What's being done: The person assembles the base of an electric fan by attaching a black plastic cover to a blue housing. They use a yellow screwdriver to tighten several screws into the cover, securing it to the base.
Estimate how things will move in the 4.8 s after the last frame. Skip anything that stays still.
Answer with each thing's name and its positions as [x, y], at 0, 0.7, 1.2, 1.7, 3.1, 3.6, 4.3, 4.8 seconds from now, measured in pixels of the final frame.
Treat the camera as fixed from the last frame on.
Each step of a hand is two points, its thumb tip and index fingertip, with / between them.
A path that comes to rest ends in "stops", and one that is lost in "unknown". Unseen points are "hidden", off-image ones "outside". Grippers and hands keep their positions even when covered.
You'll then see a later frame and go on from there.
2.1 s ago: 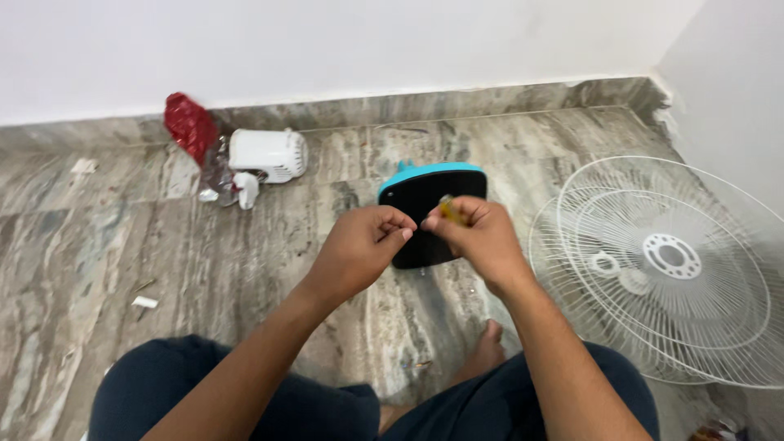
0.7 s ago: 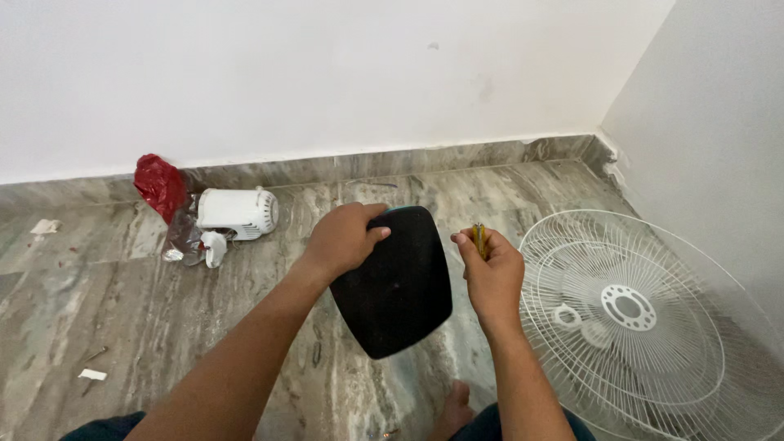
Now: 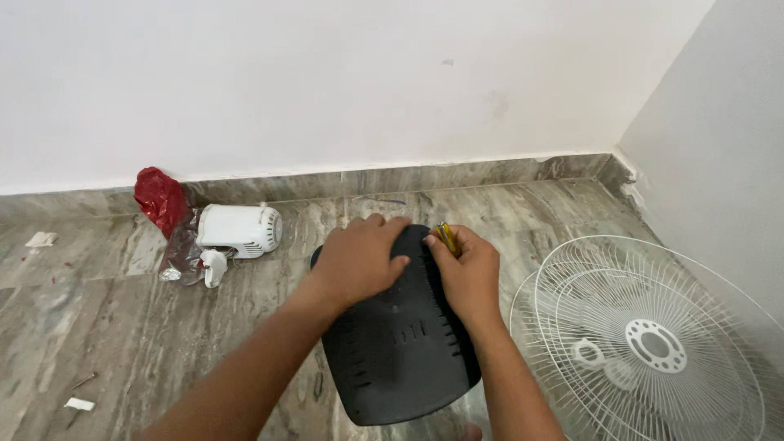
yellow screwdriver: [450, 241] [441, 231] [442, 230] [438, 237] [474, 211] [463, 218] [460, 213] [456, 213]
small silver screw: [426, 240] [420, 225] stops
left hand: [404, 255]/[401, 220] [419, 264]/[414, 232] stops
right hand: [430, 236]/[432, 236] [424, 230]/[426, 228] [426, 233]/[427, 228] [429, 239]/[425, 230] [458, 211]/[484, 197] [445, 217]/[467, 201] [440, 216]/[481, 187] [446, 216]/[488, 180]

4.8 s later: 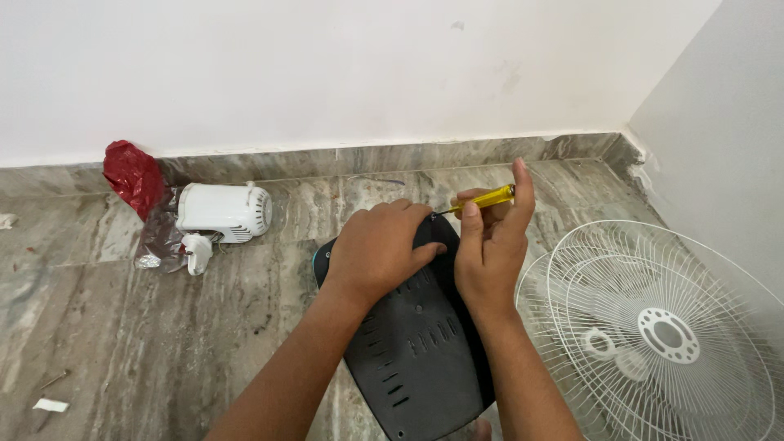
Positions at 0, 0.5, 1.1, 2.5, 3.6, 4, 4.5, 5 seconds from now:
yellow screwdriver: [483, 201] [483, 202] [480, 202] [474, 202] [473, 202] [469, 202] [470, 202] [463, 202]
right hand: [470, 205]/[520, 164] [473, 209]/[521, 166] [467, 208]/[511, 167] [469, 207]/[507, 168] [470, 210]/[497, 176] [470, 213]/[500, 173] [465, 210]/[491, 172] [460, 207]/[474, 175]

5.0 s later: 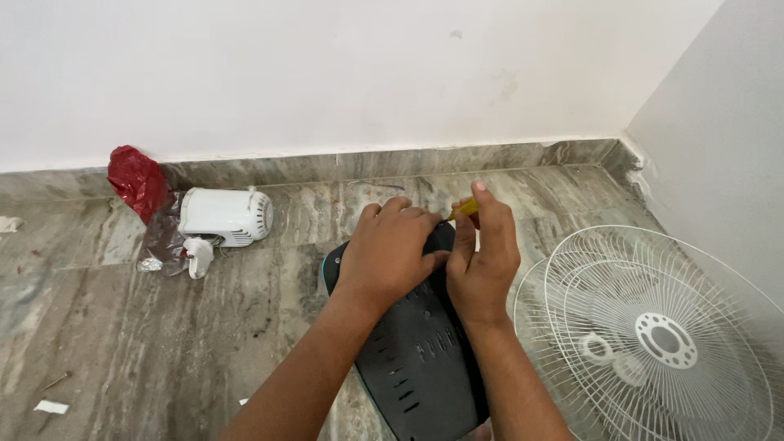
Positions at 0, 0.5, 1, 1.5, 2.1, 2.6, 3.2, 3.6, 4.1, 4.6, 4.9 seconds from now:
right hand: [461, 214]/[475, 182] [471, 216]/[494, 178] [477, 218]/[501, 179] [477, 217]/[500, 178] [472, 215]/[510, 176] [471, 215]/[507, 177] [463, 217]/[487, 180] [459, 217]/[482, 180] [464, 215]/[493, 178] [469, 218]/[498, 179] [457, 215]/[487, 181]

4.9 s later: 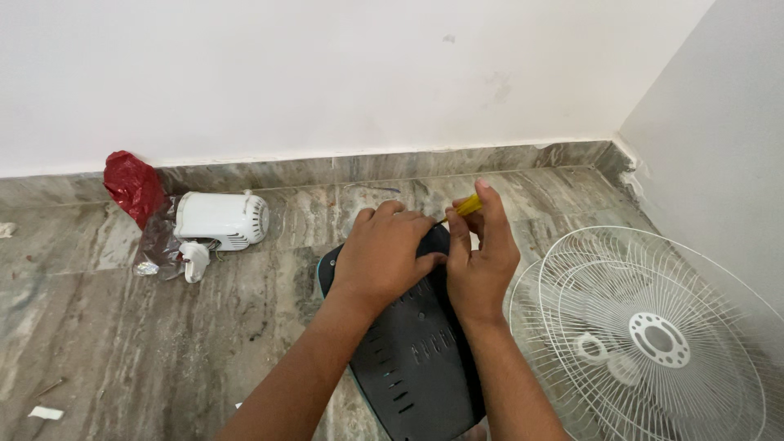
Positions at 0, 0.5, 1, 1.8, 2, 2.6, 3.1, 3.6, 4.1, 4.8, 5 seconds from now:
blue fan base with black cover: [408, 325] [411, 322] [407, 322] [407, 321] [408, 321] [418, 327] [410, 326] [407, 326] [418, 327] [423, 333] [423, 332]
small silver screw: hidden hidden [433, 224] [429, 223] [426, 225] [438, 229] [430, 228] [428, 229] [443, 231] stops
left hand: [437, 263]/[428, 225] [438, 262]/[430, 224] [435, 262]/[427, 225] [435, 259]/[425, 218] [433, 259]/[423, 219] [443, 264]/[434, 225] [435, 263]/[424, 223] [434, 264]/[425, 226] [446, 269]/[436, 229] stops
right hand: [451, 215]/[480, 182] [462, 216]/[486, 177] [465, 218]/[489, 175] [469, 211]/[490, 172] [464, 205]/[479, 170] [463, 203]/[476, 160] [458, 205]/[474, 170] [467, 202]/[480, 177] [469, 201]/[472, 171] [460, 200]/[477, 178] [470, 200]/[474, 168]

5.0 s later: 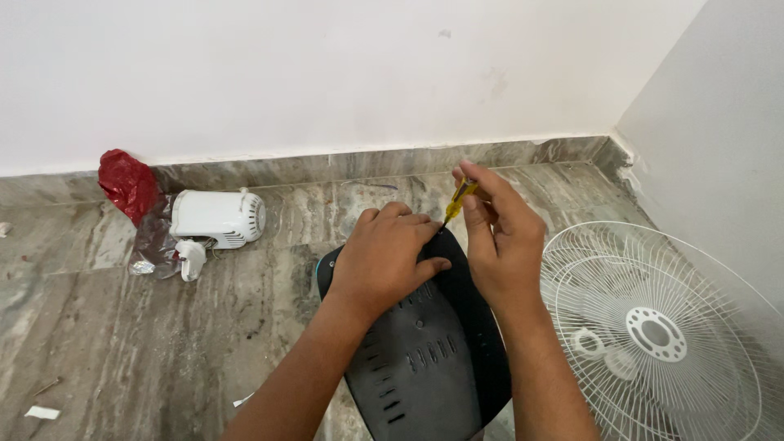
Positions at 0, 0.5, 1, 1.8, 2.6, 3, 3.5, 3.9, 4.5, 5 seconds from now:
right hand: [463, 196]/[467, 163] [470, 195]/[477, 171] [469, 197]/[471, 162] [470, 196]/[477, 162] [449, 197]/[467, 179] [451, 204]/[456, 173] [441, 199]/[470, 183] [447, 207]/[452, 180] [436, 204]/[459, 190] [445, 213]/[446, 169]

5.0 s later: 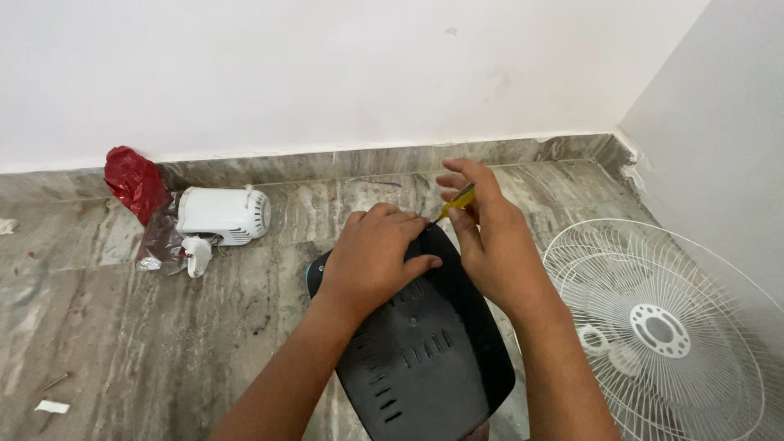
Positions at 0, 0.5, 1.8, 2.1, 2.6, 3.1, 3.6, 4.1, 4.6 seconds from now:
blue fan base with black cover: [412, 326] [416, 326] [418, 327] [419, 327] [424, 332] [421, 327] [422, 329] [425, 336] [426, 329]
yellow screwdriver: [457, 202] [462, 201] [470, 200] [463, 198] [473, 200] stops
small silver screw: [428, 228] [432, 228] [436, 229] [436, 228] [442, 232] stops
left hand: [437, 267]/[426, 224] [440, 267]/[429, 226] [441, 267]/[430, 223] [440, 266]/[432, 212] [447, 271]/[436, 213] [446, 268]/[438, 206] stops
right hand: [447, 208]/[447, 164] [452, 203]/[461, 186] [455, 205]/[460, 195] [444, 205]/[460, 193] [448, 204]/[473, 192] [473, 205]/[473, 188] [455, 201]/[473, 184] [452, 199]/[470, 163] [466, 201]/[475, 174]

